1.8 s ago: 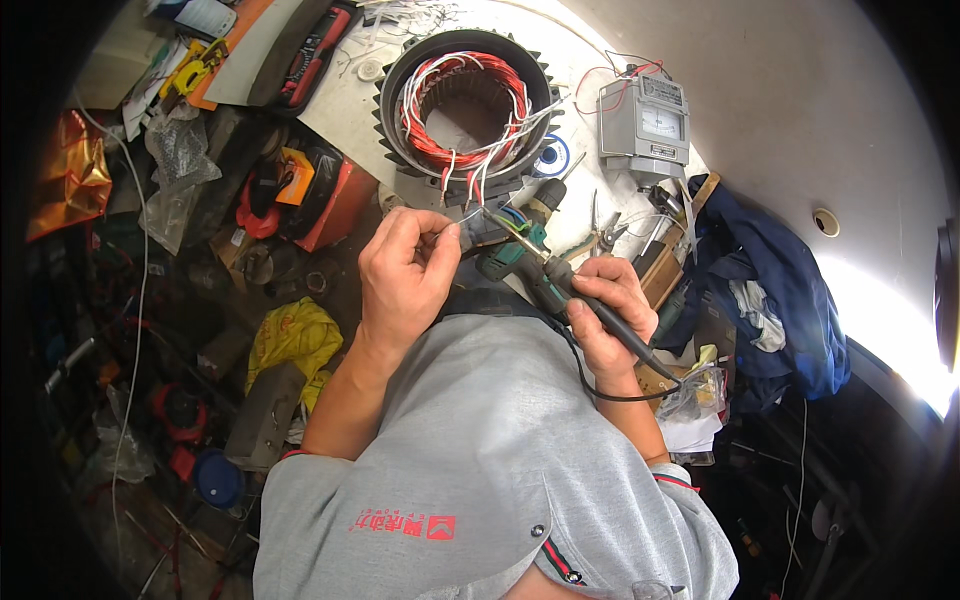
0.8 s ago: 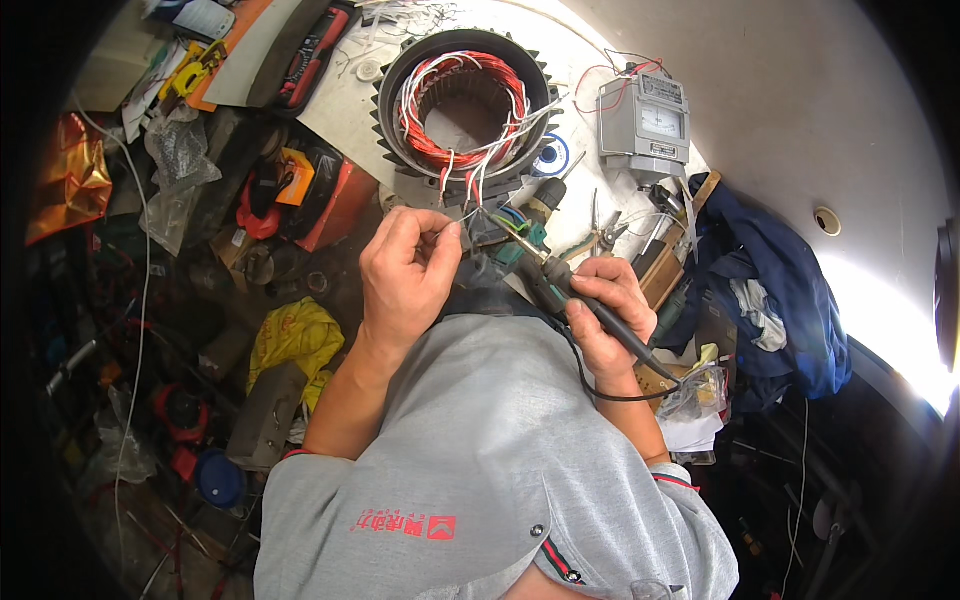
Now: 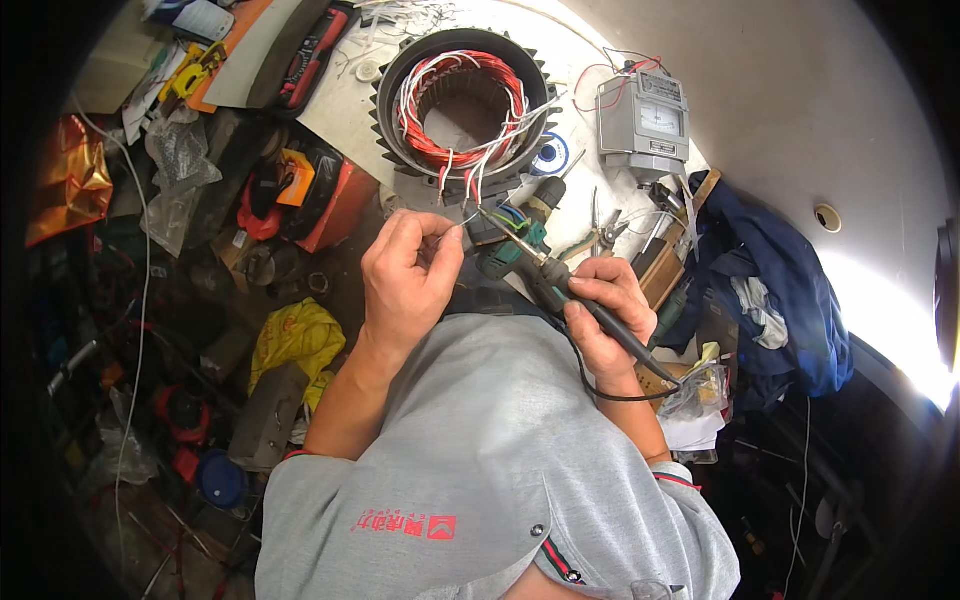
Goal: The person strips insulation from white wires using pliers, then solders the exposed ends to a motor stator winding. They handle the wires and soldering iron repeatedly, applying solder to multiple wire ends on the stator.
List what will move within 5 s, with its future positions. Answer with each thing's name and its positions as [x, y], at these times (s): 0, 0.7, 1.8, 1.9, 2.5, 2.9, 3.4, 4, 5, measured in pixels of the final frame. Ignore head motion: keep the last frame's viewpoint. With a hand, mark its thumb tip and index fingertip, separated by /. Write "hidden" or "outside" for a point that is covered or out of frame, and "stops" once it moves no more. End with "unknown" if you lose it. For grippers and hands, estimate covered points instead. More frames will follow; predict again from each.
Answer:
thin piece of solder wire: [465, 222] [468, 221] [425, 232] [426, 230] [435, 226] [440, 225] [443, 222] [442, 221] hidden
left hand: [455, 232]/[446, 232] [455, 230]/[449, 230] [405, 245]/[402, 238] [405, 243]/[403, 234] [420, 238]/[412, 227] [424, 235]/[418, 225] stops
right hand: [565, 309]/[573, 283] [566, 310]/[572, 287] [590, 279]/[578, 261] [584, 280]/[575, 261] [573, 280]/[568, 260] [569, 288]/[570, 264] stops

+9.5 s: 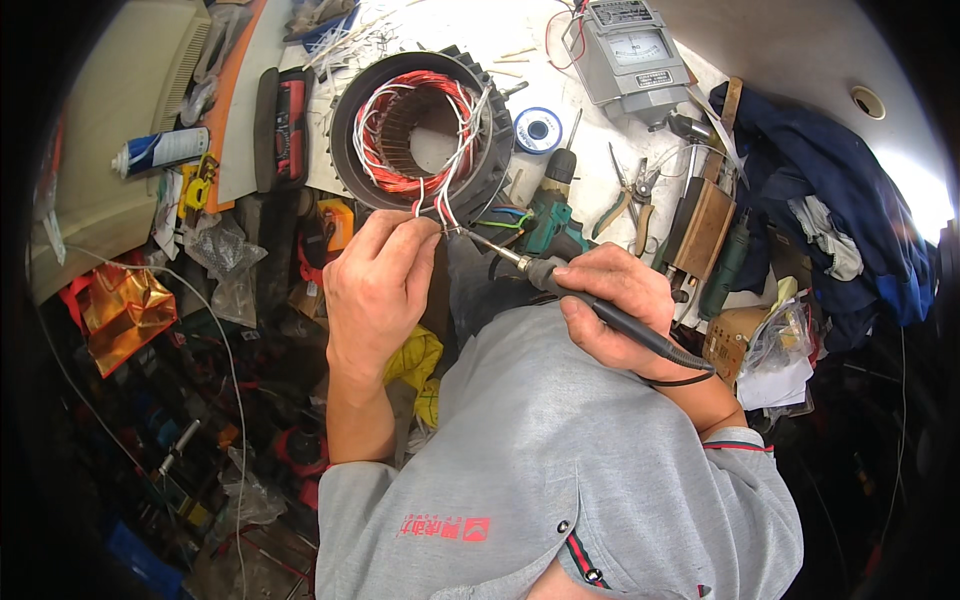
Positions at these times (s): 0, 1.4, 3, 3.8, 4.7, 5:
soldering iron with dark handle: [574, 291] [572, 290] [573, 288] [574, 290] [601, 297] [617, 308]
thin piece of solder wire: hidden [446, 232] [449, 231] [451, 233] [425, 273] [451, 330]
right hand: [565, 301]/[560, 272] [564, 299]/[560, 271] [561, 298]/[561, 269] [562, 300]/[561, 268] [592, 304]/[594, 275] [613, 314]/[620, 286]

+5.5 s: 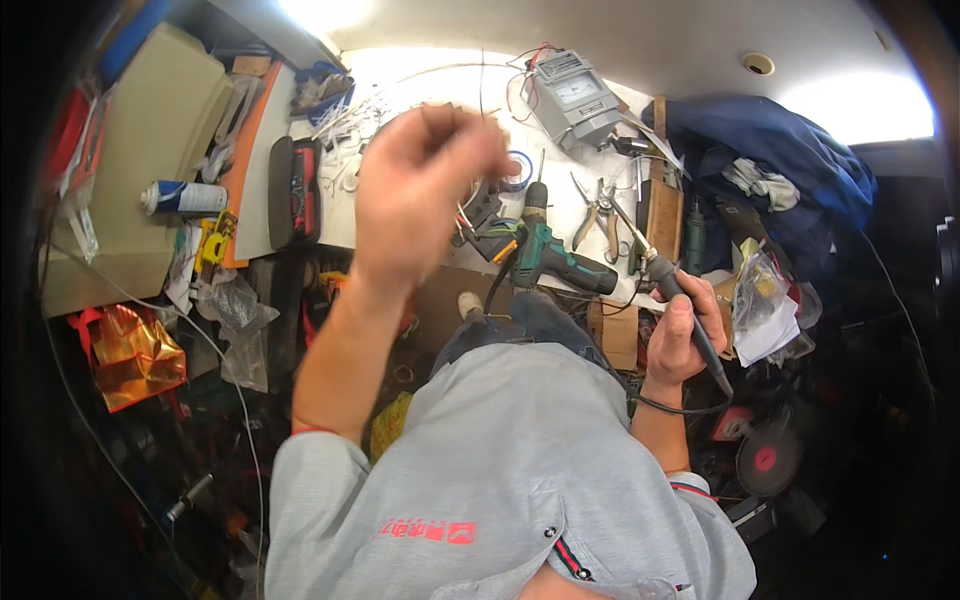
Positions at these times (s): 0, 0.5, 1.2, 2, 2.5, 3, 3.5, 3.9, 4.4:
soldering iron with dark handle: [670, 291] [666, 324] [616, 291] [559, 288] [542, 289] stops
thin piece of solder wire: [482, 90] [458, 202] [443, 295] [436, 253] stops
right hand: [675, 301]/[676, 274] [671, 343]/[676, 309] [616, 304]/[619, 276] [552, 296]/[551, 271] [535, 301]/[537, 271] [536, 303]/[534, 272] stops

